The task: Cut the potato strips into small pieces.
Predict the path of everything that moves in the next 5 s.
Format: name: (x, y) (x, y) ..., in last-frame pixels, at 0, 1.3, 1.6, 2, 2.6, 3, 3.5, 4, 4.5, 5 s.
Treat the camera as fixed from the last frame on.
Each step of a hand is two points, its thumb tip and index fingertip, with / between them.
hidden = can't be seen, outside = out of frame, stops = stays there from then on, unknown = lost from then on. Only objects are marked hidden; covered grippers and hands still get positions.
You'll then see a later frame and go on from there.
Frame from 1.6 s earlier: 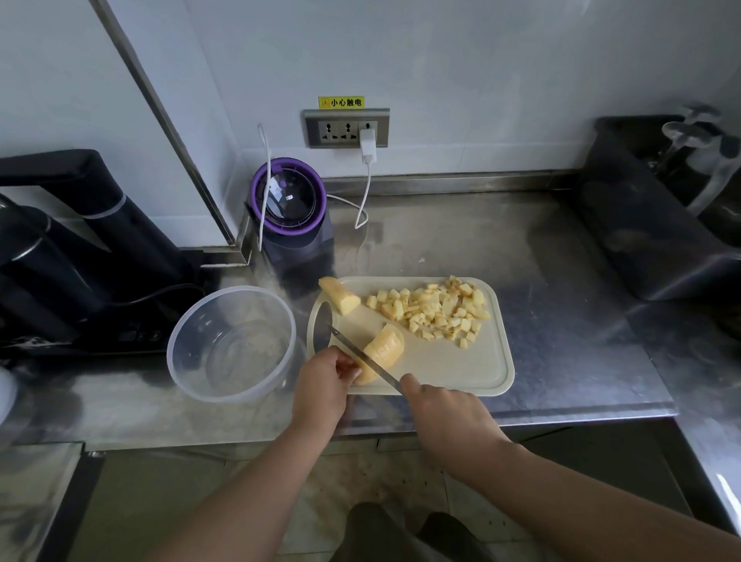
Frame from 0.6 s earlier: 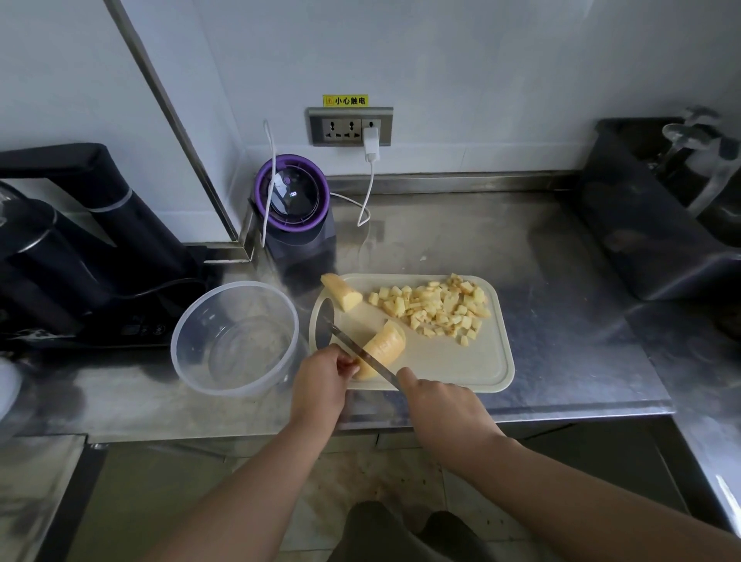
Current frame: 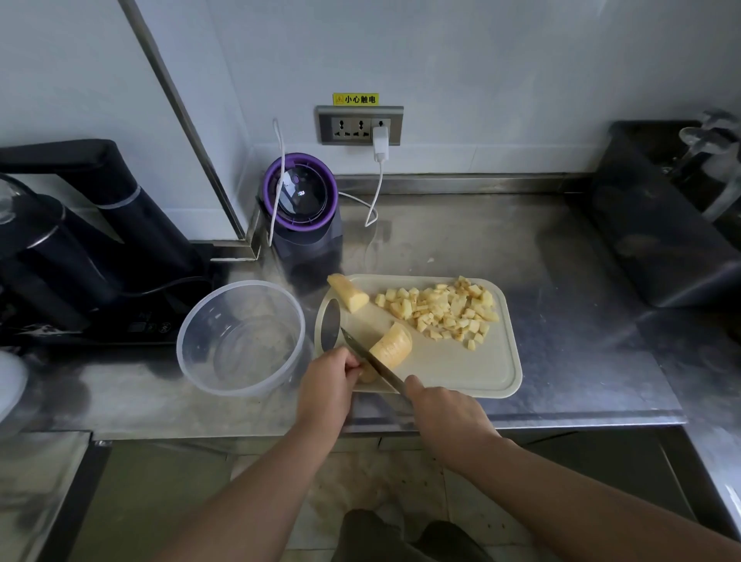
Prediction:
steel kitchen knife: (382, 370) (382, 370) (378, 371) (374, 373) (371, 375) (379, 381) (411, 334) (503, 349) (503, 366) (481, 382)
small potato end piece: hidden hidden hidden hidden hidden (361, 377) (360, 377) (440, 370) stops
left hand: (362, 364)/(360, 365) (359, 365)/(358, 368) (356, 367)/(353, 373) (355, 368)/(355, 370) (353, 370)/(351, 371) (364, 372)/(360, 369) (368, 370)/(360, 370) (440, 356)/(436, 353) (448, 365)/(441, 349) (445, 363)/(438, 358)
right hand: (416, 414)/(402, 379) (414, 412)/(399, 377) (416, 410)/(396, 374) (410, 418)/(394, 378) (409, 422)/(392, 382) (409, 419)/(394, 383) (443, 368)/(430, 338) (521, 381)/(521, 369) (538, 402)/(529, 383) (533, 424)/(508, 396)

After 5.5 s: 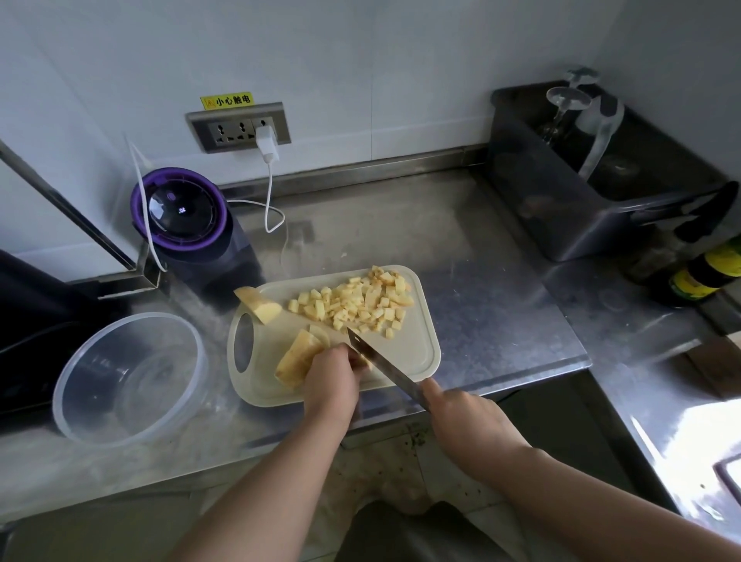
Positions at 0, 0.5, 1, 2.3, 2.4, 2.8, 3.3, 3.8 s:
steel kitchen knife: (393, 372) (390, 373) (429, 361) (407, 370) (405, 370) (410, 358) (426, 339) (419, 360)
small potato end piece: (360, 364) (358, 365) (362, 364) (363, 359) (363, 359) (367, 348) hidden hidden
left hand: (362, 358)/(354, 357) (356, 358)/(349, 353) (363, 359)/(360, 344) (364, 356)/(362, 351) (365, 354)/(362, 352) (364, 350)/(361, 347) (375, 305)/(379, 298) (350, 327)/(355, 327)
right hand: (443, 405)/(419, 377) (439, 405)/(414, 374) (464, 366)/(456, 364) (463, 390)/(438, 373) (464, 392)/(434, 369) (472, 385)/(440, 361) (515, 394)/(475, 360) (475, 361)/(448, 359)

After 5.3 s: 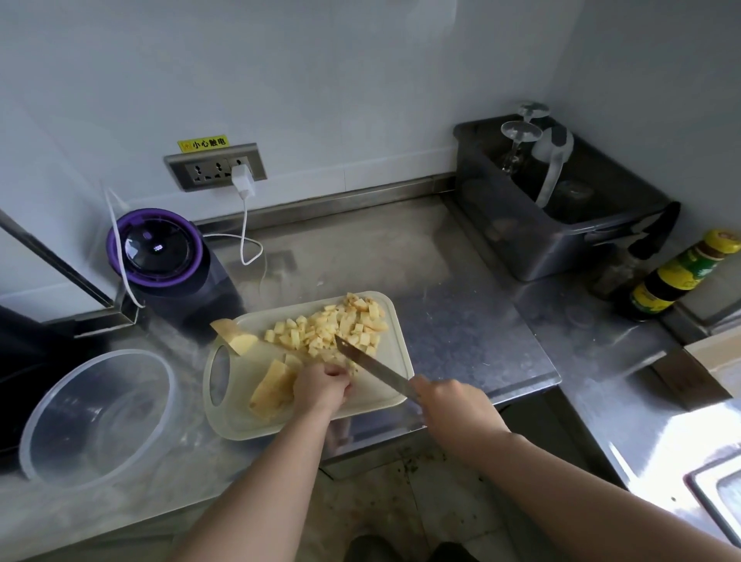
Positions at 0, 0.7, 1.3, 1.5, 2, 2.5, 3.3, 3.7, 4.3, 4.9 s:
steel kitchen knife: (383, 372) (356, 375) (340, 376) (344, 380) (351, 371) (348, 370) (338, 372) (337, 365) (351, 358) (355, 366)
large sliced potato piece: (273, 388) (273, 388) (273, 388) (273, 388) (273, 388) (273, 388) (264, 399) (239, 385) (238, 379) (237, 373)
thin potato slice: hidden hidden hidden hidden hidden hidden hidden (288, 365) (296, 370) (310, 375)
left hand: (348, 375)/(350, 373) (261, 339)/(275, 323) (265, 362)/(280, 329) (279, 339)/(291, 340) (290, 342)/(295, 361) (292, 349)/(301, 351) (262, 412)/(293, 361) (254, 404)/(250, 350) (287, 358)/(291, 348) (310, 375)/(302, 364)
right hand: (435, 400)/(418, 390) (391, 390)/(387, 386) (367, 389)/(359, 376) (374, 391)/(368, 379) (379, 375)/(371, 370) (375, 374)/(368, 366) (367, 377)/(361, 365) (361, 373)/(353, 356) (378, 364)/(370, 359) (384, 374)/(373, 364)

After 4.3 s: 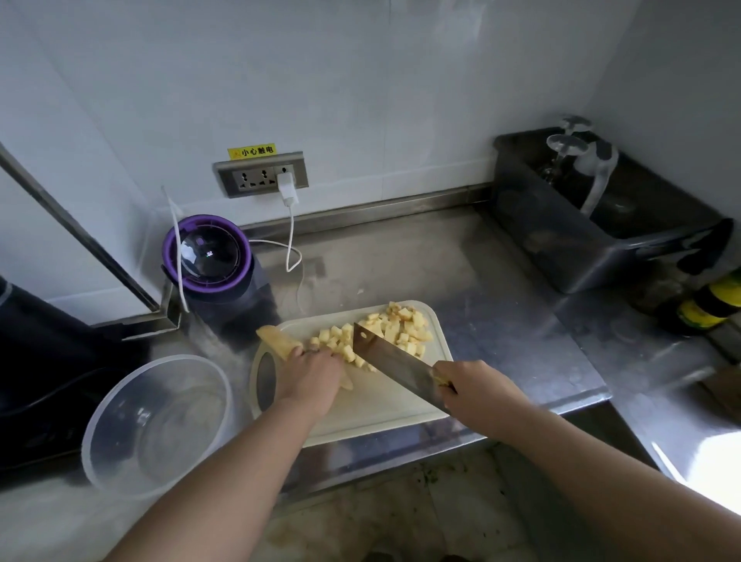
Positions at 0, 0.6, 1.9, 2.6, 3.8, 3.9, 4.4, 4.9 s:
steel kitchen knife: (408, 370) (410, 378) (387, 394) (381, 390) (417, 360) (418, 367) (401, 394) (387, 406)
thin potato slice: (345, 380) (359, 386) (360, 396) (358, 396) (372, 391) (372, 392) (367, 397) (364, 404)
left hand: (337, 368)/(338, 357) (361, 385)/(350, 375) (359, 408)/(365, 383) (355, 413)/(362, 386) (351, 384)/(363, 374) (354, 381)/(359, 375) (368, 399)/(360, 390) (366, 401)/(359, 397)
right hand: (437, 377)/(425, 371) (443, 388)/(428, 376) (428, 429)/(410, 403) (430, 424)/(407, 403) (447, 397)/(436, 368) (448, 401)/(438, 377) (443, 426)/(428, 402) (434, 440)/(412, 414)

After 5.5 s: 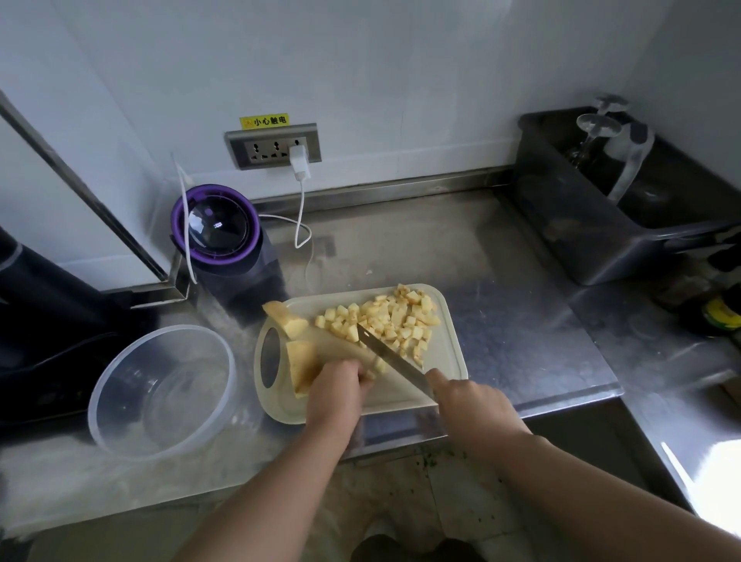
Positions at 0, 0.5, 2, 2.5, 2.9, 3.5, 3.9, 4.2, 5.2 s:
steel kitchen knife: (403, 366) (403, 374) (384, 365) (382, 364) (383, 364) (402, 366) (409, 372) (406, 379) (390, 376)
small stack of potato slices: hidden hidden (306, 386) (308, 386) (307, 389) (359, 377) (364, 376) stops
left hand: (372, 371)/(365, 367) (326, 323)/(329, 315) (303, 419)/(297, 397) (305, 404)/(300, 381) (304, 393)/(304, 373) (356, 372)/(348, 373) (363, 379)/(358, 353) (370, 379)/(349, 363) (355, 381)/(348, 368)
right hand: (442, 405)/(428, 379) (437, 396)/(428, 379) (410, 378)/(401, 355) (405, 381)/(397, 356) (407, 383)/(397, 355) (427, 385)/(420, 365) (436, 393)/(430, 372) (435, 407)/(427, 381) (423, 414)/(412, 388)

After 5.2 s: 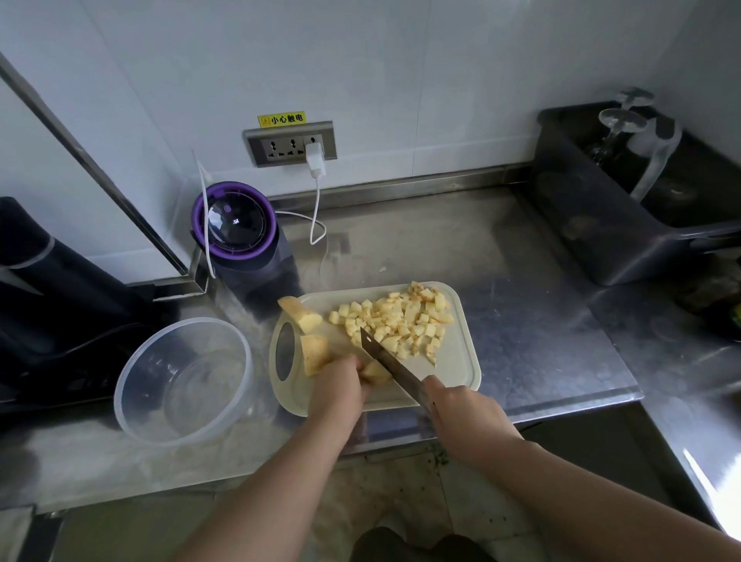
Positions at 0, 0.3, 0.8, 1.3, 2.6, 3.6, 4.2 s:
steel kitchen knife: (401, 373) (393, 371) (400, 359) (389, 371) (383, 371) (390, 361) (424, 359)
left hand: (366, 377)/(359, 364) (370, 376)/(362, 367) (373, 364)/(369, 365) (370, 368)/(367, 368) (365, 369)/(365, 368) (366, 377)/(361, 358) (377, 379)/(375, 352)
right hand: (433, 412)/(422, 385) (436, 409)/(418, 385) (436, 397)/(421, 372) (436, 409)/(413, 382) (421, 416)/(404, 383) (434, 402)/(417, 373) (457, 398)/(446, 361)

